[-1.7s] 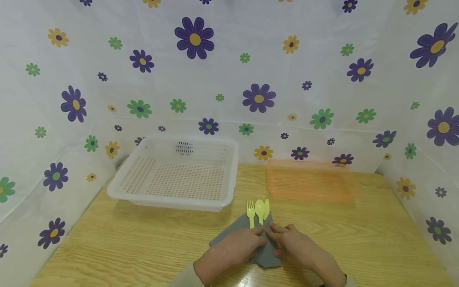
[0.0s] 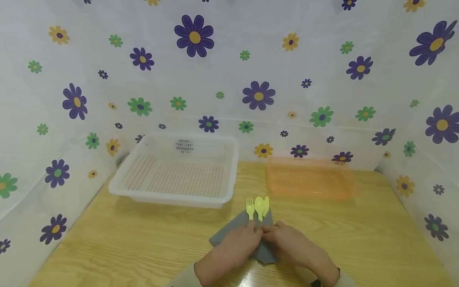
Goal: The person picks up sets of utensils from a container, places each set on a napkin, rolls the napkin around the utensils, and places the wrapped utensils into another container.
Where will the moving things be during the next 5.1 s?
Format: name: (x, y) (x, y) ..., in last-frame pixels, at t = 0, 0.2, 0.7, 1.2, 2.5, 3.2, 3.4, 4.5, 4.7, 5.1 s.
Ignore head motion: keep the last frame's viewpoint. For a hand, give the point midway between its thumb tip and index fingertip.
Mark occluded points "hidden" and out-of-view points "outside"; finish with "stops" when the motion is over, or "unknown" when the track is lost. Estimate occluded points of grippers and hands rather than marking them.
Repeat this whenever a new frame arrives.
gray cloth napkin: (260, 240) (259, 239) (257, 239) (246, 239) (243, 237) (247, 234) (248, 235) (257, 233) (256, 233) (253, 235)
left hand: (248, 234) (245, 234) (243, 235) (224, 238) (211, 239) (231, 242) (227, 245) (243, 243) (243, 244) (235, 241)
right hand: (255, 237) (254, 237) (255, 237) (250, 238) (243, 240) (243, 240) (243, 240) (254, 242) (253, 241) (244, 234)

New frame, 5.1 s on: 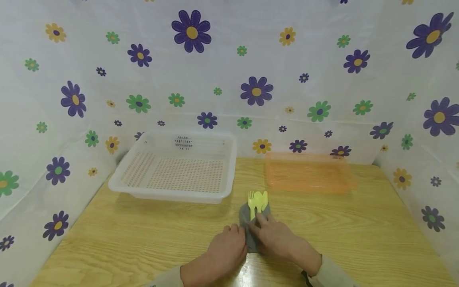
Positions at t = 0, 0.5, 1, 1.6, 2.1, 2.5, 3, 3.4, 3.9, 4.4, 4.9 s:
gray cloth napkin: (252, 230) (256, 227) (259, 227) (261, 227) (258, 229) (254, 230) (252, 231) (257, 228) (259, 227) stops
left hand: (234, 235) (242, 236) (249, 236) (246, 234) (239, 233) (230, 241) (231, 239) (241, 235) (244, 236) (248, 236) (250, 236)
right hand: (244, 229) (251, 232) (249, 226) (250, 228) (251, 230) (247, 230) (246, 230) (253, 232) (250, 230) (249, 232) (251, 224)

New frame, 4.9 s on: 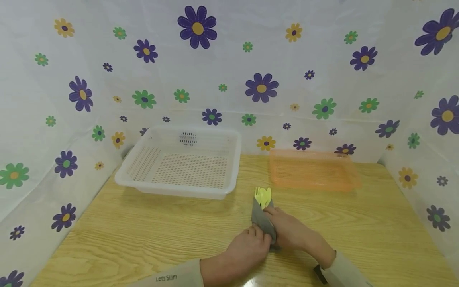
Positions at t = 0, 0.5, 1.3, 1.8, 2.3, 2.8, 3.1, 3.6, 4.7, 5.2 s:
right hand: (254, 220) (261, 224) (260, 219) (264, 219) (257, 225) (258, 226) (258, 222) (263, 219) (275, 230) (271, 226)

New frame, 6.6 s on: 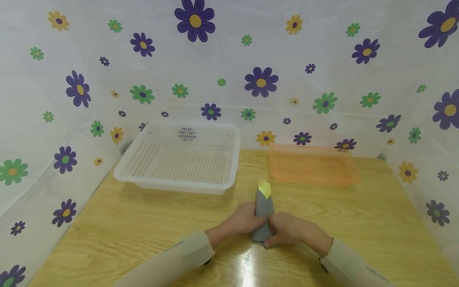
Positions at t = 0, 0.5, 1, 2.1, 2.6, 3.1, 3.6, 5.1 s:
gray cloth napkin: (264, 217) (267, 215) (269, 214) (269, 217) (270, 207) (272, 180) (269, 179) (259, 179)
yellow plastic utensil set: (265, 191) (271, 190) (275, 188) (277, 191) (275, 175) (266, 144) (264, 142) (256, 143)
left hand: (254, 215) (258, 218) (262, 218) (262, 220) (264, 207) (264, 178) (258, 173) (253, 167)
right hand: (259, 234) (258, 232) (258, 231) (262, 227) (267, 214) (269, 180) (265, 177) (256, 181)

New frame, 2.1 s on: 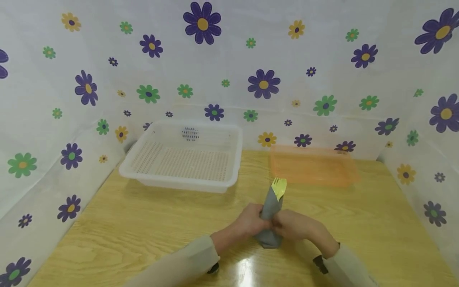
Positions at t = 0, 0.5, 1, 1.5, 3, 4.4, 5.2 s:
gray cloth napkin: (270, 215) (272, 204) (274, 179) (272, 177) (262, 177) stops
yellow plastic utensil set: (278, 190) (277, 174) (268, 143) (267, 141) (258, 142) (252, 141) (255, 141)
left hand: (264, 218) (266, 205) (267, 177) (261, 171) (256, 165) stops
right hand: (264, 225) (269, 211) (271, 178) (268, 176) (259, 179) (261, 175) (260, 170)

